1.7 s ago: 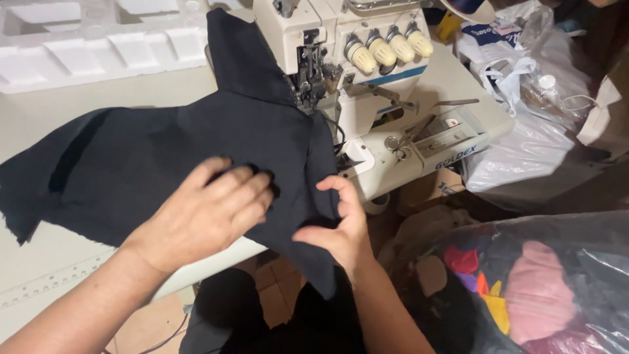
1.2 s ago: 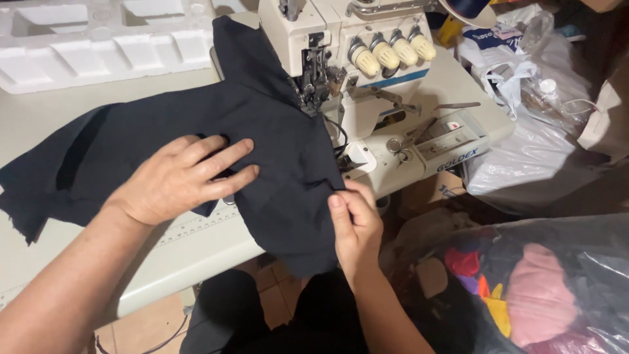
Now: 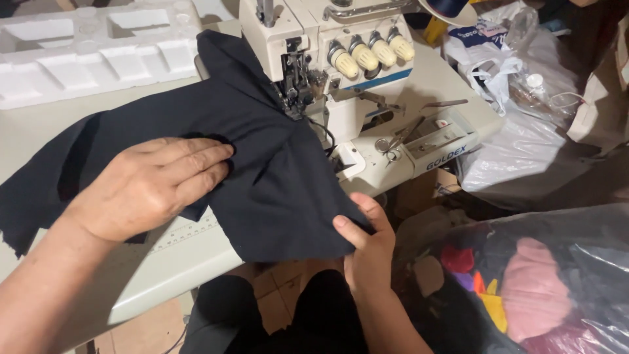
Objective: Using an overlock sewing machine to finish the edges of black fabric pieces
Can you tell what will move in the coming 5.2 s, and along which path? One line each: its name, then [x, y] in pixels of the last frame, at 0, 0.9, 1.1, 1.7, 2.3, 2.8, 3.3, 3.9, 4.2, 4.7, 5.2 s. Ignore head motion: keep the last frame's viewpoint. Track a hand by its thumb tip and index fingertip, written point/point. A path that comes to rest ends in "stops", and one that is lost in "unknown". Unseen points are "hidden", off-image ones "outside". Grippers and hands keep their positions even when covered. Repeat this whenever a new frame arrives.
black fabric piece: [211, 128] [209, 178] [203, 178] [198, 183] [200, 181] [198, 178] [201, 172] [194, 158] [184, 142] [180, 130] [167, 110]
left hand: [213, 174]/[225, 167] [321, 220]/[324, 206] [316, 238]/[318, 226] [307, 262]/[320, 250] [315, 265]/[328, 249] [316, 212]/[317, 212] [295, 187]/[318, 171] [281, 153]/[295, 146] [268, 136]/[289, 128] [271, 147]/[293, 145] [254, 124]/[282, 121]
right hand: [337, 218]/[351, 196] [313, 246]/[325, 243] [302, 242]/[312, 242] [306, 255]/[309, 258] [317, 257]/[312, 257] [356, 224]/[354, 238] [354, 224]/[334, 241] [331, 201]/[325, 220] [323, 178]/[316, 191] [305, 141]/[300, 169] [389, 133]/[397, 131]

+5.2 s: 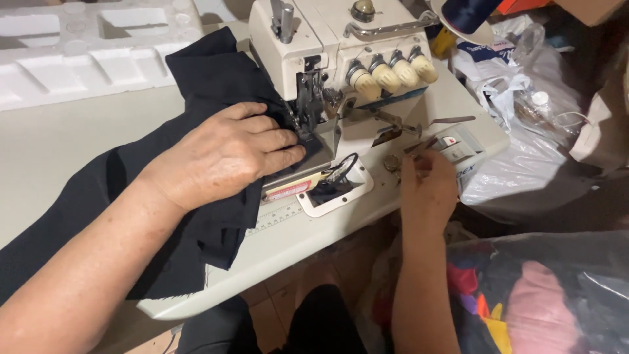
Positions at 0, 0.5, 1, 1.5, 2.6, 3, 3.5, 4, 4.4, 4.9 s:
black fabric piece: [177, 138] [147, 150] [171, 218] [135, 201] [116, 217] [126, 206] [123, 235] [155, 177] [163, 204] [196, 219]
metal scissors: [413, 152] [413, 149] [409, 153] [384, 205] [281, 171] [425, 152] hidden hidden hidden hidden
left hand: [273, 152]/[304, 150] [246, 136]/[283, 127] [243, 135]/[231, 136] [168, 104]/[150, 110] [157, 106]/[141, 113] [153, 48]/[140, 63] [181, 79]/[158, 83] [62, 90]/[24, 27] [72, 52]/[80, 20] [126, 119]/[145, 103]
right hand: [410, 159]/[417, 156] [397, 151]/[410, 167] [413, 162]/[422, 162] [362, 233]/[380, 241] [274, 206]/[256, 208] [398, 158]/[440, 154] [317, 197]/[333, 183] [337, 113]/[348, 92] [350, 189]/[376, 134] [392, 157]/[400, 189]

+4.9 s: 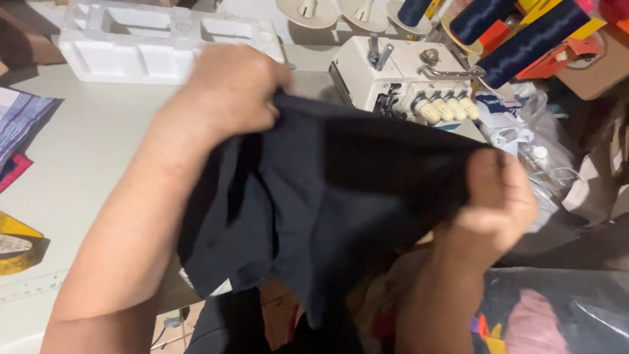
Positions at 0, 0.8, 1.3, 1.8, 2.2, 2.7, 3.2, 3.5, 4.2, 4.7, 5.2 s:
black fabric piece: [305, 187] [252, 184] [292, 214] [304, 224] [316, 220] [317, 215] [313, 216] [309, 218] [322, 218] [315, 204] [324, 198]
left hand: [259, 103]/[271, 95] [297, 96]/[317, 84] [345, 129]/[343, 122] [367, 169]/[353, 134] [379, 161]/[368, 154] [387, 218]/[381, 165] [385, 222]/[376, 157] [385, 224]/[379, 159] [378, 195]/[376, 146] [383, 207]/[369, 151] [376, 185]/[364, 127]
right hand: [474, 157]/[478, 180] [339, 207]/[370, 173] [371, 208]/[374, 196] [376, 180]/[370, 182] [371, 188]/[366, 192] [386, 183]/[392, 201] [386, 175]/[381, 185] [373, 214]/[384, 217] [369, 217]/[369, 219] [370, 215]/[371, 221] [379, 212]/[378, 221]

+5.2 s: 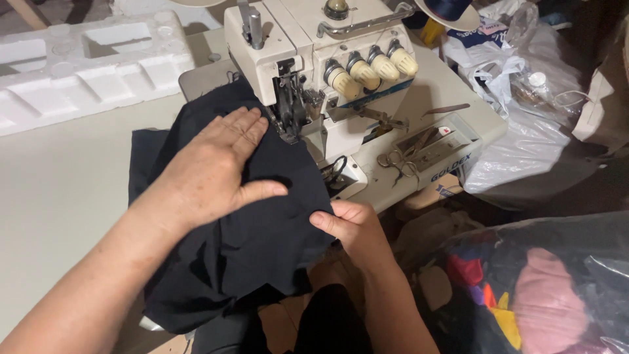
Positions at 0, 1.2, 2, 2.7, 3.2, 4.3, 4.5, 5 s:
black fabric piece: [231, 221] [201, 191] [222, 190] [205, 183] [215, 192] [197, 180] [197, 180] [199, 185]
left hand: [285, 194]/[267, 121] [313, 221]/[271, 146] [264, 167]/[263, 127] [306, 211]/[275, 141] [275, 183]/[256, 114] [312, 211]/[282, 157] [304, 199]/[277, 145] [289, 178]/[260, 122]
right hand: [311, 218]/[313, 227] [313, 219]/[319, 226] [308, 223]/[306, 226] [312, 221]/[313, 227] [312, 220]/[306, 218] [311, 218]/[313, 224] [313, 217]/[306, 215] [316, 210]/[313, 218]

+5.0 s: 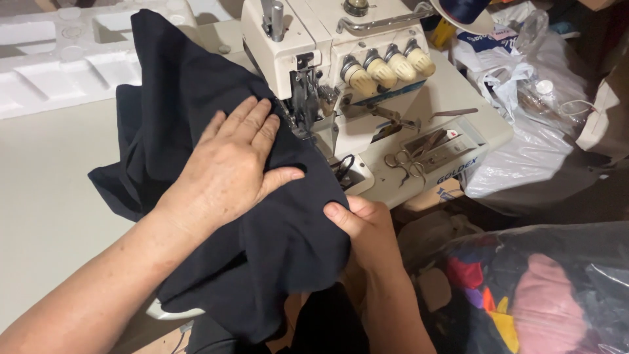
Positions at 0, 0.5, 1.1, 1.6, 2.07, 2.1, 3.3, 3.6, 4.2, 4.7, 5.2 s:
black fabric piece: [211, 177] [211, 171] [204, 166] [204, 166] [199, 166] [198, 166] [211, 201] [204, 203] [197, 211] [184, 215] [128, 216]
metal scissors: [411, 159] [411, 159] [411, 159] [411, 159] [411, 159] [411, 159] [407, 147] [410, 145] [305, 193] [288, 161] [429, 161]
left hand: [302, 174]/[274, 116] [352, 257]/[331, 182] [338, 245]/[311, 163] [301, 240]/[316, 166] [298, 237]/[310, 152] [297, 236]/[309, 151] [226, 125]/[219, 114] [223, 123]/[213, 120] [234, 133]/[231, 118] [220, 118]/[217, 107] [95, 44]/[73, 46]
right hand: [326, 208]/[322, 216] [321, 207]/[318, 213] [313, 199]/[306, 207] [312, 191]/[309, 210] [318, 202]/[309, 196] [331, 196]/[321, 192] [406, 145]/[423, 150] [411, 149]/[419, 146] [301, 237]/[299, 218] [293, 194]/[288, 190] [403, 164]/[433, 170]

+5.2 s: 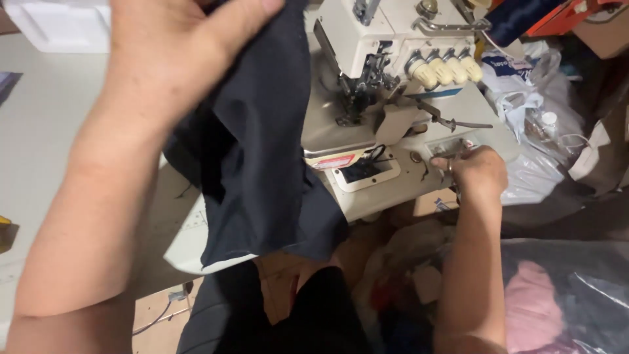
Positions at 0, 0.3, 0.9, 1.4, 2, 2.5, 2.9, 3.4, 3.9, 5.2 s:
black fabric piece: [251, 148] [242, 144] [244, 168] [210, 138] [300, 157] [275, 183] [272, 164] [271, 160] [274, 156] [265, 157]
left hand: outside outside [298, 10]/[297, 5] [381, 158]/[374, 191] [322, 28]/[317, 14] [358, 130]/[361, 116] [369, 166]/[364, 133] [371, 181]/[367, 121] [369, 185]/[370, 122] [379, 196]/[377, 132]
right hand: [431, 162]/[456, 172] [431, 171]/[436, 170] [258, 223]/[252, 203] [294, 236]/[308, 197] [373, 215]/[371, 217] [344, 195]/[349, 185] [369, 187]/[369, 187] [381, 176]/[381, 183] [377, 182]/[368, 173] [368, 179]/[365, 177]

